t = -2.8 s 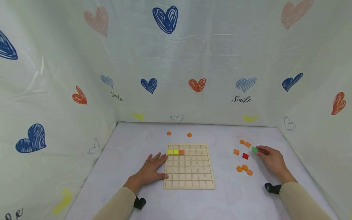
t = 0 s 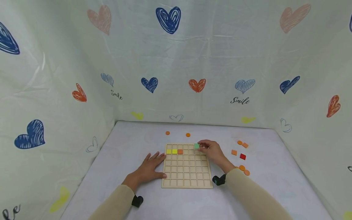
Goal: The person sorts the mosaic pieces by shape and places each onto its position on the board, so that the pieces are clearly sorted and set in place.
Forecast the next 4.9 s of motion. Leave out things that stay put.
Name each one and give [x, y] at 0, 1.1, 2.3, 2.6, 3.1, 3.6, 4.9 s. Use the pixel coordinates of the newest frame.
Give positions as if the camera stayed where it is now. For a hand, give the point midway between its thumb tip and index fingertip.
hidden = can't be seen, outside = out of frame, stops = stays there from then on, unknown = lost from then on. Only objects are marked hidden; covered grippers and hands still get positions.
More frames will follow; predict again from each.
green square tile: [197, 146] [186, 151] stops
right hand: [197, 147] [186, 152] [185, 153] [185, 153] [185, 151] [193, 148] [245, 155]

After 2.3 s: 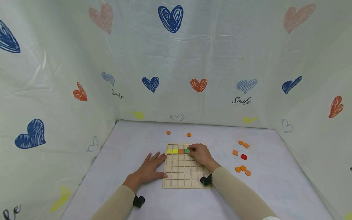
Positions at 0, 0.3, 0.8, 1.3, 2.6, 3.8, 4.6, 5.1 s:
red square tile: [244, 156] [244, 156] [244, 156] [244, 156] [244, 156] [244, 154] [233, 147] [226, 145]
right hand: [186, 153] [186, 153] [186, 151] [194, 148] [246, 156] [246, 157] [235, 148] [227, 146]

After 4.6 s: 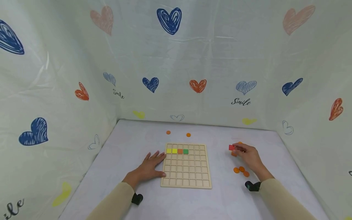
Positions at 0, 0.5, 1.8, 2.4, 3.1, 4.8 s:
red square tile: [232, 147] [225, 146] [201, 145] [194, 146] [193, 148] [191, 151]
right hand: [233, 149] [226, 147] [201, 147] [194, 148] [192, 149] [191, 152]

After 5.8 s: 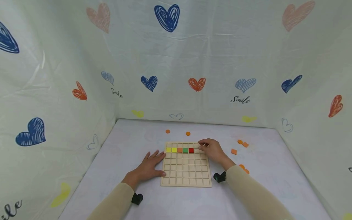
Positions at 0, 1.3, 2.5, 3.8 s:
orange square tile: [234, 151] [234, 151] [235, 148] [219, 141]
right hand: [198, 147] [233, 150] [236, 150] [219, 142]

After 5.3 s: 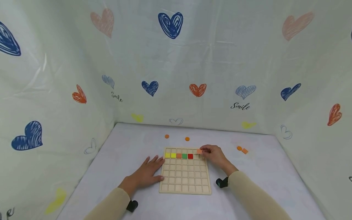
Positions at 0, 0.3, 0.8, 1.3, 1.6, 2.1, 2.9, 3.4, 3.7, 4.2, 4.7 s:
right hand: [200, 153] [197, 154] [196, 157] [196, 158] [196, 158] [195, 158] [207, 151] [227, 147] [238, 147] [246, 151] [246, 153]

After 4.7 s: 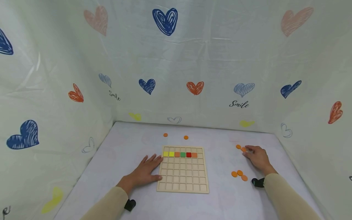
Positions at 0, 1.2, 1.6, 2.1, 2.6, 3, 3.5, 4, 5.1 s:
orange square tile: [244, 149] [241, 149] [236, 145] [222, 143] [205, 147] [202, 150] [201, 153] stops
right hand: [246, 152] [244, 150] [238, 146] [223, 144] [207, 149] [203, 152] [201, 155] stops

